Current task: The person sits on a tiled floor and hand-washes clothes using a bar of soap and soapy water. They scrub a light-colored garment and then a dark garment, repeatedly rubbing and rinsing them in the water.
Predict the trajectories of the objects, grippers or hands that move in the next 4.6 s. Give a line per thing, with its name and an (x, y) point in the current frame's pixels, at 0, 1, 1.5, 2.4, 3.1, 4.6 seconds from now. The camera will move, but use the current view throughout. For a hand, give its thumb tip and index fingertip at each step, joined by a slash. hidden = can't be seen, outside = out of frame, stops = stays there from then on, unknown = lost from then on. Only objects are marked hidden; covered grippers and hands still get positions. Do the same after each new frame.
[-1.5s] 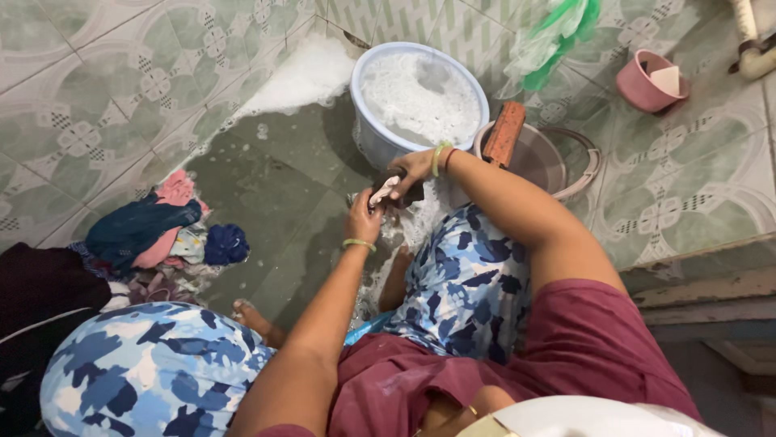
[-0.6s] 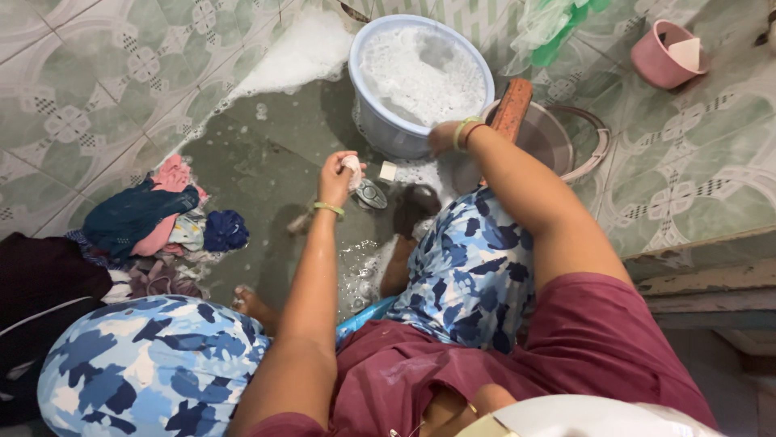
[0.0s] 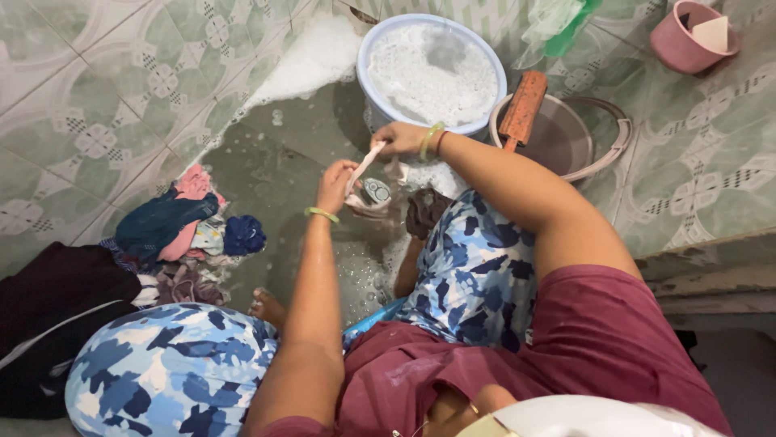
light peach underwear: (361, 180) (348, 199) (359, 173) (352, 178) (340, 179) (346, 162)
left hand: (350, 171)/(357, 169) (327, 159)/(328, 153) (346, 168)/(355, 168) (339, 177)/(338, 184) (298, 155)/(306, 159) (271, 173)/(278, 159)
right hand: (383, 157)/(378, 156) (375, 200)/(366, 194) (351, 135)/(355, 140) (362, 155)/(359, 157) (390, 172)/(388, 162) (424, 150)/(424, 145)

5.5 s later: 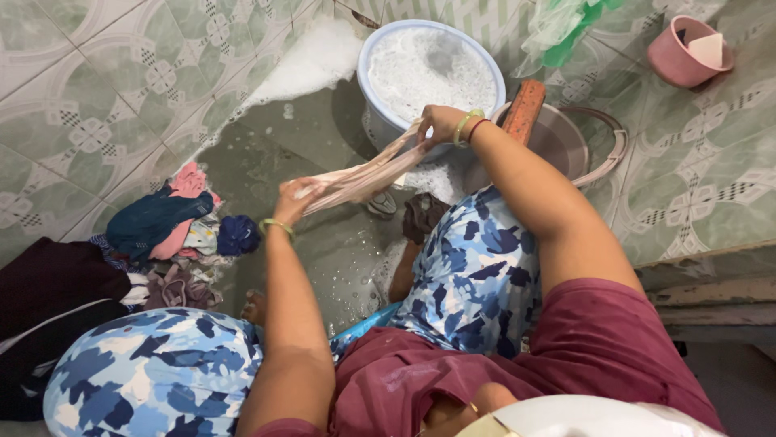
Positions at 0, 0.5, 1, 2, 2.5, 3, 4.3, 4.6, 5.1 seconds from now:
light peach underwear: (361, 177) (363, 174) (365, 188) (319, 175) (318, 173) (317, 170) (335, 172) stops
white soap bar: (400, 180) (400, 180) (400, 180) (391, 163) (323, 187) hidden (342, 155) (345, 165) hidden
left hand: (322, 192)/(313, 181) (311, 182)/(309, 182) (337, 197)/(336, 205) (339, 234)/(319, 219) stops
right hand: (426, 152)/(420, 144) (417, 129)/(414, 131) (401, 112)/(402, 110) (386, 169)/(394, 159) (408, 77)/(409, 75) (318, 169)/(320, 170) (341, 166)/(337, 158) (342, 170)/(348, 170) (339, 198)/(334, 195)

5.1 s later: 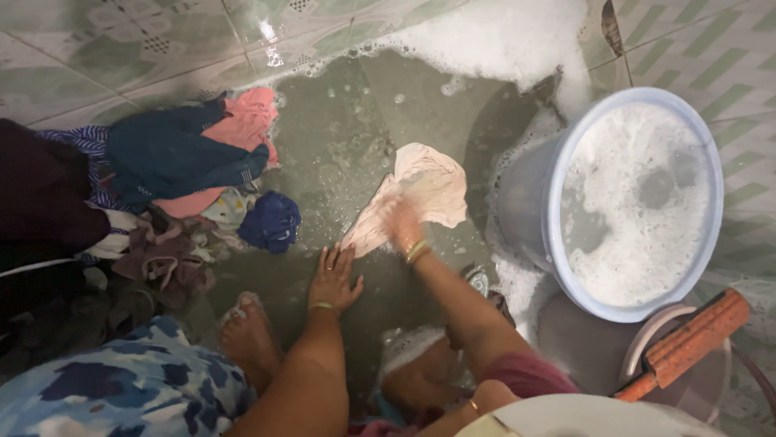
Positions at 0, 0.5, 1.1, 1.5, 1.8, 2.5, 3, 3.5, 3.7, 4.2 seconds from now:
light peach underwear: (412, 192) (409, 192) (412, 197) (413, 198) (416, 197) (435, 205) (388, 194) (384, 203) (396, 202) (389, 200)
white soap bar: hidden hidden hidden hidden (395, 205) (457, 219) (445, 216) (416, 186) (361, 232) (411, 188)
left hand: (361, 277)/(352, 245) (359, 277)/(348, 247) (362, 277)/(351, 246) (362, 279)/(351, 251) (363, 278)/(353, 248) (389, 254)/(388, 229) (359, 253)/(368, 222) (359, 270)/(354, 245) stops
right hand: (387, 218)/(384, 209) (385, 226)/(385, 214) (373, 235)/(371, 219) (391, 214)/(394, 202) (390, 207)/(392, 200) (452, 216)/(459, 211) (438, 210)/(448, 205) (414, 190)/(420, 176) (367, 228)/(362, 215) (398, 192)/(404, 181)

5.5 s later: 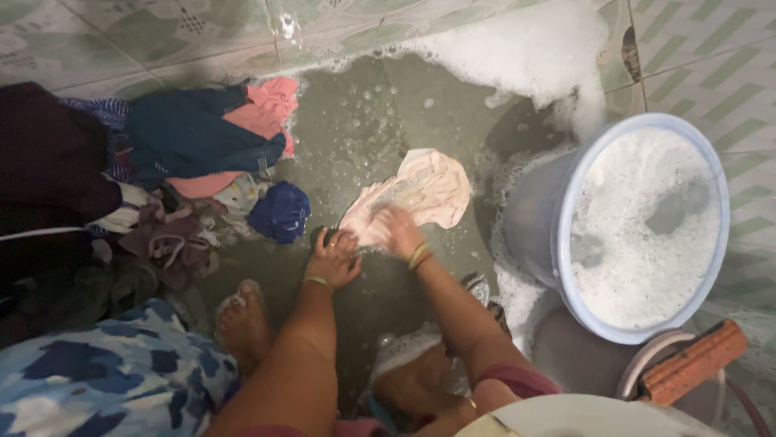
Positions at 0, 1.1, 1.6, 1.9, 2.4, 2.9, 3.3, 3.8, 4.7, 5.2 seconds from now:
light peach underwear: (410, 194) (410, 195) (408, 199) (406, 198) (414, 195) (405, 205) (415, 200) (433, 212) (418, 205) (414, 215)
white soap bar: (381, 221) (391, 220) (441, 189) (420, 193) (384, 210) (390, 220) (407, 200) (532, 288) stops
grey oval scrub brush: (477, 289) (477, 289) (477, 289) (477, 289) (477, 289) (477, 289) (477, 289) (461, 273) (389, 240) (435, 197)
left hand: (359, 259)/(355, 238) (362, 258)/(357, 234) (360, 259)/(355, 237) (359, 257)/(356, 235) (361, 257)/(357, 234) (360, 257)/(356, 235) (359, 256)/(362, 230) (381, 286)/(395, 267) (352, 294)/(370, 268) (347, 298)/(375, 268)
right hand: (380, 236)/(382, 216) (387, 216)/(391, 202) (422, 188)/(436, 180) (408, 196)/(417, 183) (381, 210)/(380, 199) (387, 232)/(396, 211) (397, 213)/(404, 201) (446, 281)/(482, 267) (388, 236)/(391, 223) (398, 235)/(398, 216)

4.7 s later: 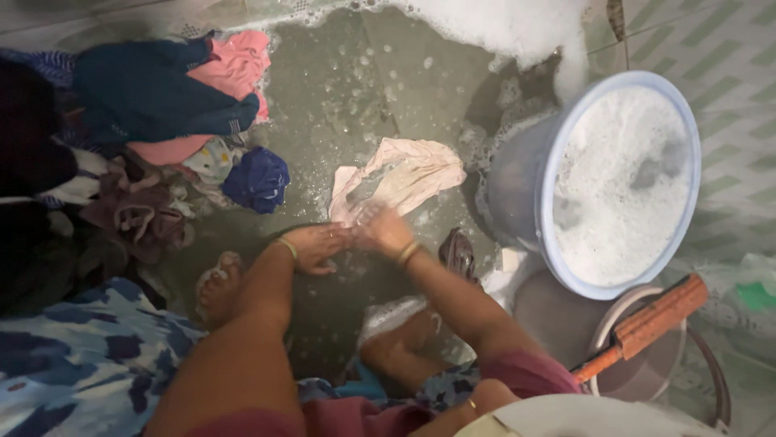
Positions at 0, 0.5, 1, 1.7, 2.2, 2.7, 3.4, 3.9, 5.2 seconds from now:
light peach underwear: (398, 178) (394, 189) (396, 181) (391, 185) (401, 175) (392, 182) (391, 185) (401, 174) (424, 174)
grey oval scrub brush: (369, 215) (415, 169) (397, 193) (432, 160) (369, 212) (413, 167) (437, 149) hidden (452, 261)
left hand: (331, 271)/(349, 244) (326, 274)/(354, 244) (328, 273)/(356, 242) (329, 273)/(357, 242) (331, 272)/(359, 241) (327, 270)/(355, 239) (328, 275)/(354, 244) (329, 271)/(356, 238) (397, 201)/(396, 192)
right hand: (367, 211)/(370, 198) (377, 209)/(377, 190) (387, 211)/(385, 199) (422, 163)/(433, 147) (368, 231)/(361, 215) (401, 178)/(403, 163) (412, 168)/(414, 162) (381, 201)/(377, 188) (498, 242)/(519, 246)

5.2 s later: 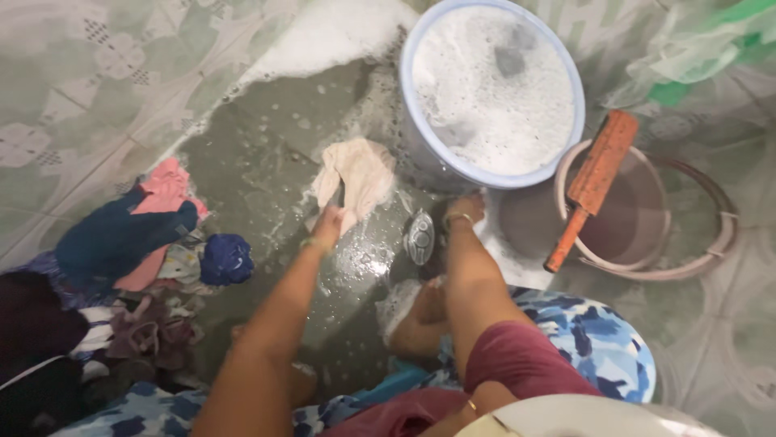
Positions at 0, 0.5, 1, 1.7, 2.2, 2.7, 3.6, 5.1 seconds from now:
light peach underwear: (354, 177) (325, 118) (325, 154) (327, 169) (327, 179) stops
white soap bar: hidden (403, 185) (319, 194) (312, 214) (307, 230) (322, 171) (292, 232) (440, 202)
left hand: (345, 210)/(343, 204) (303, 140)/(285, 122) (321, 237)/(314, 213) (326, 276)/(308, 249) (329, 276)/(313, 251) (324, 276)/(309, 249) (325, 273)/(309, 249) (324, 263)/(306, 240)
right hand: (458, 194)/(478, 186) (395, 189)/(409, 184) (346, 170)/(356, 147) (327, 207)/(313, 202) (313, 193)/(311, 183) (323, 183)/(319, 174) (306, 222)/(300, 210) (355, 240)/(352, 206)

